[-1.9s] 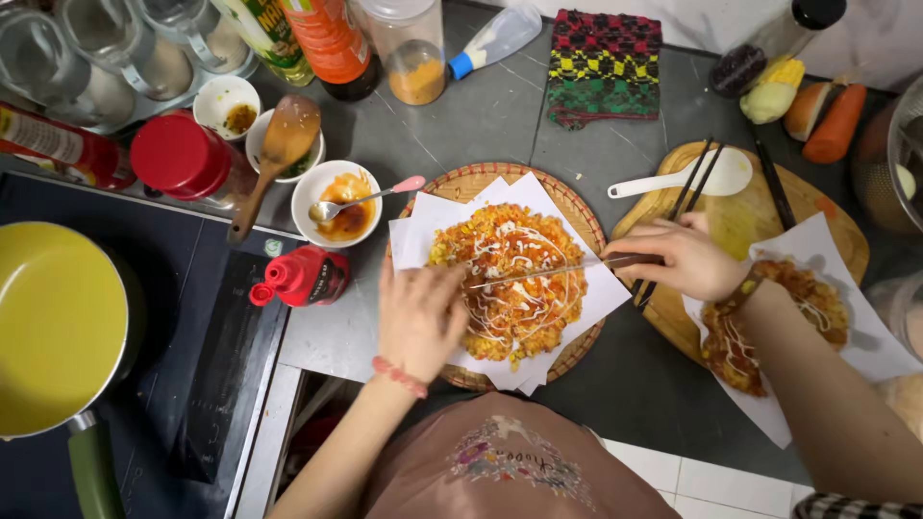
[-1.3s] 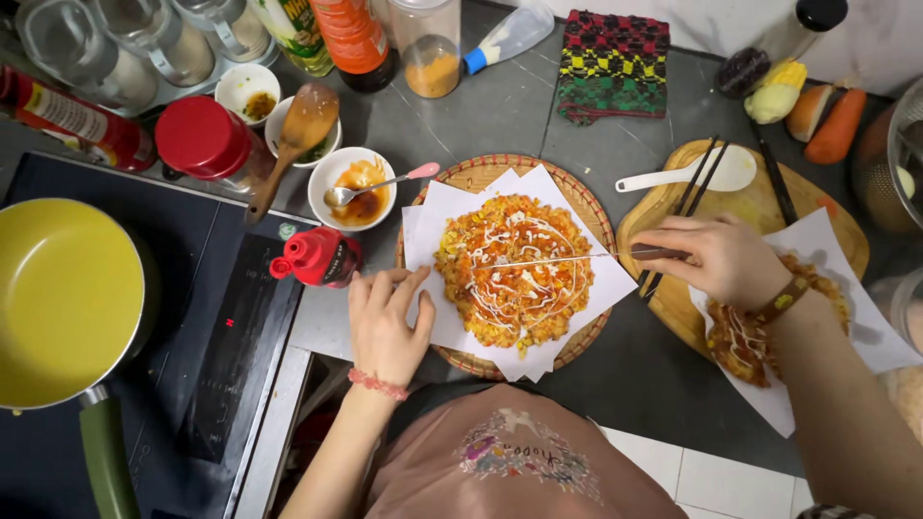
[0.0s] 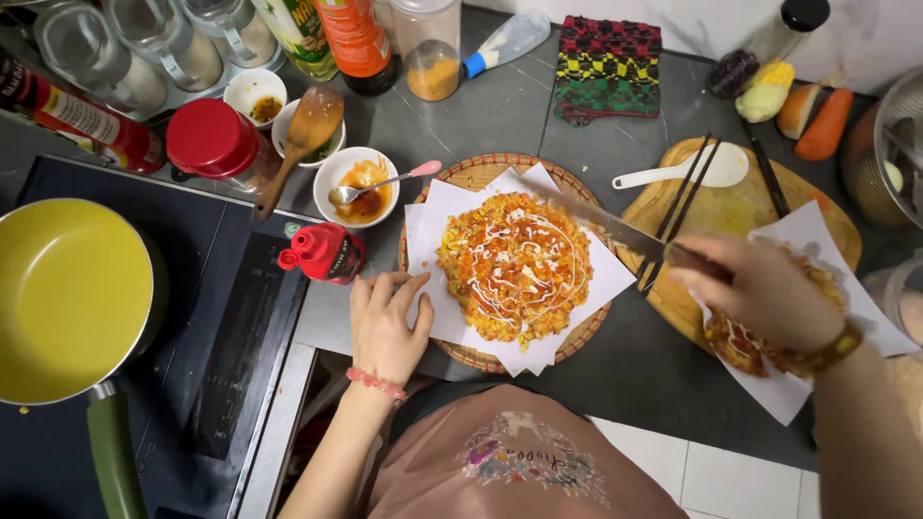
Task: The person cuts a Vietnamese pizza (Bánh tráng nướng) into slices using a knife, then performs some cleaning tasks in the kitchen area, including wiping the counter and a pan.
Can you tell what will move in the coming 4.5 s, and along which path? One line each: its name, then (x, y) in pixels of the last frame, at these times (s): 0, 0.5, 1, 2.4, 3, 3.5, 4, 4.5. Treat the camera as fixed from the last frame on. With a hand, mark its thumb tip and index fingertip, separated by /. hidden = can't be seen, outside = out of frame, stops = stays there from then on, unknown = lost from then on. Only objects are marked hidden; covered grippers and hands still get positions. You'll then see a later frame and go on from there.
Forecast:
kitchen knife with wooden handle: (629, 235) (560, 293) (557, 292) (551, 288) (545, 284) (536, 281) (535, 285) (542, 280)
left hand: (422, 293)/(427, 273) (438, 284)/(442, 266) (453, 269)/(455, 249) (478, 277)/(481, 250) (505, 292)/(512, 244) (503, 287)/(513, 243) (492, 286)/(508, 250) (496, 266)/(511, 240)
right hand: (677, 282)/(674, 257) (587, 338)/(589, 306) (584, 332)/(585, 304) (571, 329)/(579, 298) (573, 329)/(576, 300) (566, 332)/(575, 302) (558, 330)/(571, 299) (568, 321)/(574, 291)

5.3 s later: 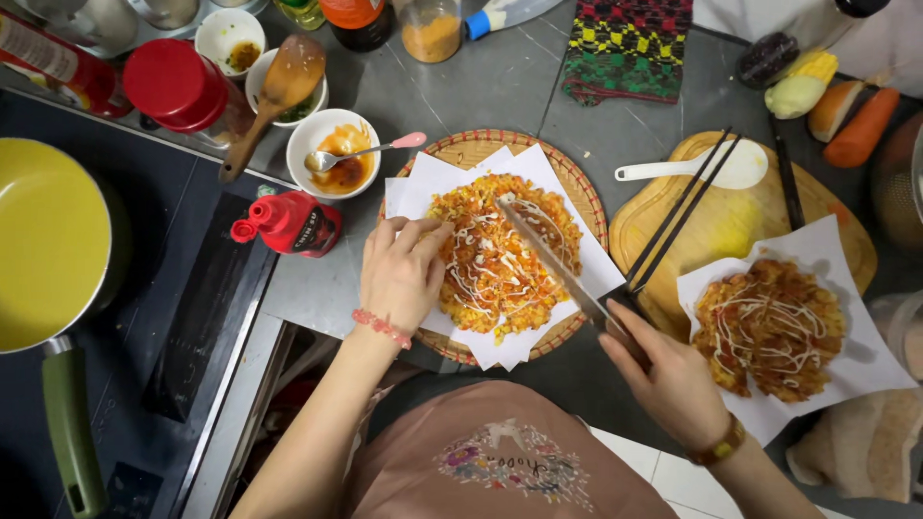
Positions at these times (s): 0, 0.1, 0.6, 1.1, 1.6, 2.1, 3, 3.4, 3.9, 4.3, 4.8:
kitchen knife with wooden handle: (577, 293) (583, 310) (594, 339) (587, 335) (590, 339) (604, 354) (624, 346) (553, 333) (514, 316) (513, 323) (508, 317)
round woven bamboo tray: (492, 245) (492, 245) (492, 245) (492, 245) (492, 245) (492, 245) (493, 245) (495, 250) (497, 266) (495, 267) (490, 272)
stack of white paper sheets: (498, 255) (498, 255) (498, 255) (498, 255) (498, 255) (498, 255) (500, 255) (497, 254) (495, 270) (493, 274) (489, 280)
orange Vietnamese pizza with mayonnaise swirl: (503, 254) (503, 254) (503, 254) (503, 254) (503, 254) (503, 254) (501, 252) (504, 254) (507, 264) (506, 266) (502, 272)
left hand: (433, 252)/(451, 225) (435, 262)/(456, 231) (449, 276)/(469, 249) (453, 282)/(470, 253) (445, 278)/(470, 251) (442, 279)/(464, 253) (391, 264)/(376, 238) (400, 277)/(389, 275) (416, 327)/(410, 328) (419, 334)/(413, 337) (413, 320)/(400, 333)
right hand: (608, 347)/(613, 306) (616, 366)/(613, 320) (633, 402)/(624, 355) (621, 396)/(613, 350) (624, 399)/(616, 354) (641, 417)/(631, 367) (643, 406)/(641, 384) (545, 371)/(551, 339) (496, 352)/(520, 329) (496, 368)/(517, 348) (490, 359)/(515, 341)

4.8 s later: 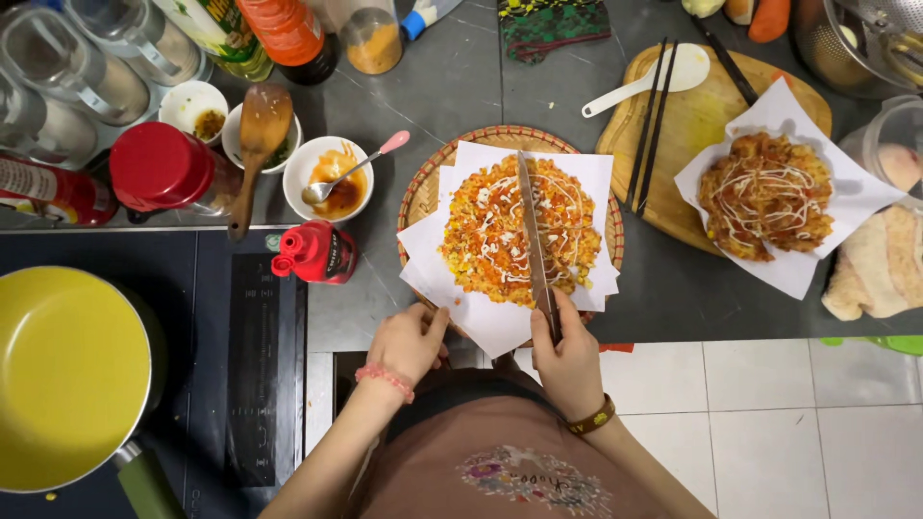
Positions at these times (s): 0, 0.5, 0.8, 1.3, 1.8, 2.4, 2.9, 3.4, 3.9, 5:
left hand: (453, 310)/(443, 329) (467, 285)/(458, 287) (457, 280)/(450, 276) (425, 286)/(421, 280) (435, 295)/(430, 291) (460, 281)/(455, 273) (482, 281)/(479, 272) (504, 236)/(520, 197) (510, 211)/(531, 193) (481, 221)/(514, 200)
right hand: (539, 315)/(553, 292) (530, 307)/(546, 283) (537, 307)/(550, 284) (541, 317)/(555, 294) (536, 314)/(550, 293) (531, 311)/(547, 285) (529, 310)/(546, 287) (532, 301)/(547, 271) stops

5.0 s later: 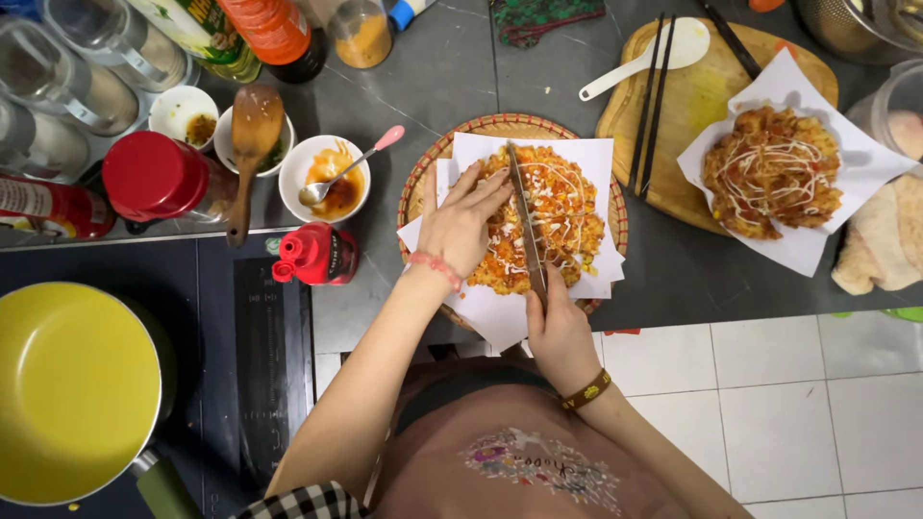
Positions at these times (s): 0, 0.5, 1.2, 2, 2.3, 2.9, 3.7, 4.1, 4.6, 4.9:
kitchen knife with wooden handle: (534, 261) (538, 262) (569, 244) (561, 337) (560, 337) (558, 330) (548, 324) (556, 327) (575, 334) (576, 363)
left hand: (478, 213)/(511, 190) (472, 237)/(494, 205) (467, 251)/(488, 220) (499, 336)/(510, 322) (501, 335)/(511, 322) (495, 326)/(503, 313) (498, 326)/(506, 312) (494, 324)/(501, 309) stops
right hand: (527, 294)/(543, 262) (535, 293)/(547, 253) (573, 274)/(576, 238) (570, 376)/(568, 337) (572, 377)/(569, 335) (570, 379)/(568, 339) (553, 384)/(561, 342) (567, 377)/(568, 334) (591, 381)/(586, 335) (595, 409)/(589, 364)

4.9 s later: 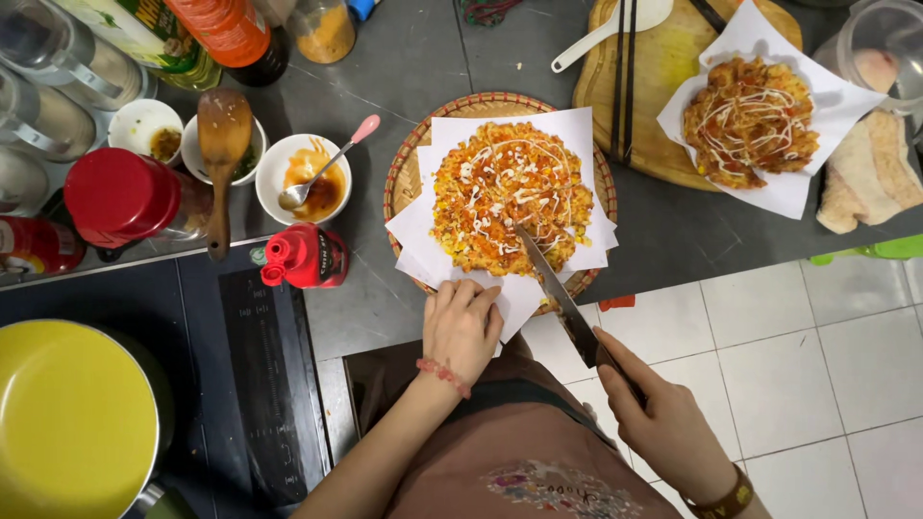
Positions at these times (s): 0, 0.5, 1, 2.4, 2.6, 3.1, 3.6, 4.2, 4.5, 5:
kitchen knife with wooden handle: (581, 333) (572, 334) (582, 343) (601, 359) (607, 366) (612, 370) (587, 332) (633, 306) (638, 263) (630, 221)
left hand: (494, 305)/(498, 289) (494, 307)/(499, 290) (497, 310)/(501, 291) (496, 310)/(500, 292) (497, 310)/(500, 291) (498, 310)/(502, 293) (498, 309)/(501, 291) (542, 288)/(522, 272) (549, 277)/(527, 252) (537, 252)/(504, 257)
right hand: (606, 375)/(594, 332) (595, 376)/(586, 334) (608, 389)/(596, 341) (631, 402)/(615, 358) (642, 405)/(621, 360) (645, 413)/(627, 364) (615, 371)/(600, 326) (656, 349)/(644, 303) (670, 304)/(648, 259) (675, 255)/(646, 217)

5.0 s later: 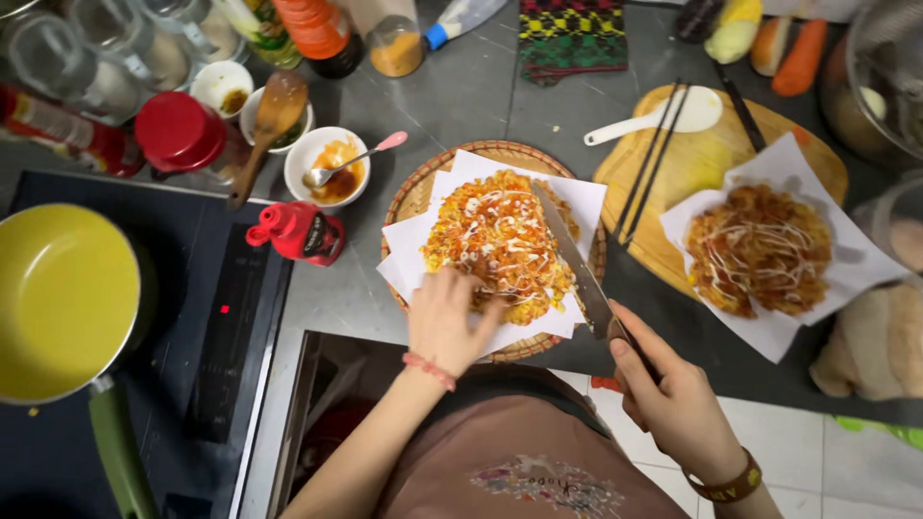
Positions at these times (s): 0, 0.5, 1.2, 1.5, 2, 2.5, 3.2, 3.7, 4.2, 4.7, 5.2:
kitchen knife with wooden handle: (593, 300) (572, 293) (571, 283) (574, 281) (585, 281) (617, 268) (595, 279) (599, 277) (596, 277) (600, 275) (611, 272)
left hand: (502, 299)/(475, 293) (434, 247)/(427, 221) (453, 247)/(451, 225) (454, 245)/(452, 225) (449, 244)/(451, 218) (441, 253)/(445, 225) (482, 246)/(485, 217) (490, 248)/(497, 224) (493, 254)/(494, 237) (488, 246)/(493, 228) (475, 247)/(481, 217)
right hand: (620, 347)/(611, 302) (601, 333)/(589, 291) (598, 322)/(589, 281) (600, 320)/(591, 279) (616, 304)/(597, 278) (641, 292)/(616, 280) (619, 304)/(609, 274) (624, 302)/(613, 271) (619, 300)/(608, 268) (624, 300)/(612, 268) (637, 286)/(642, 344)

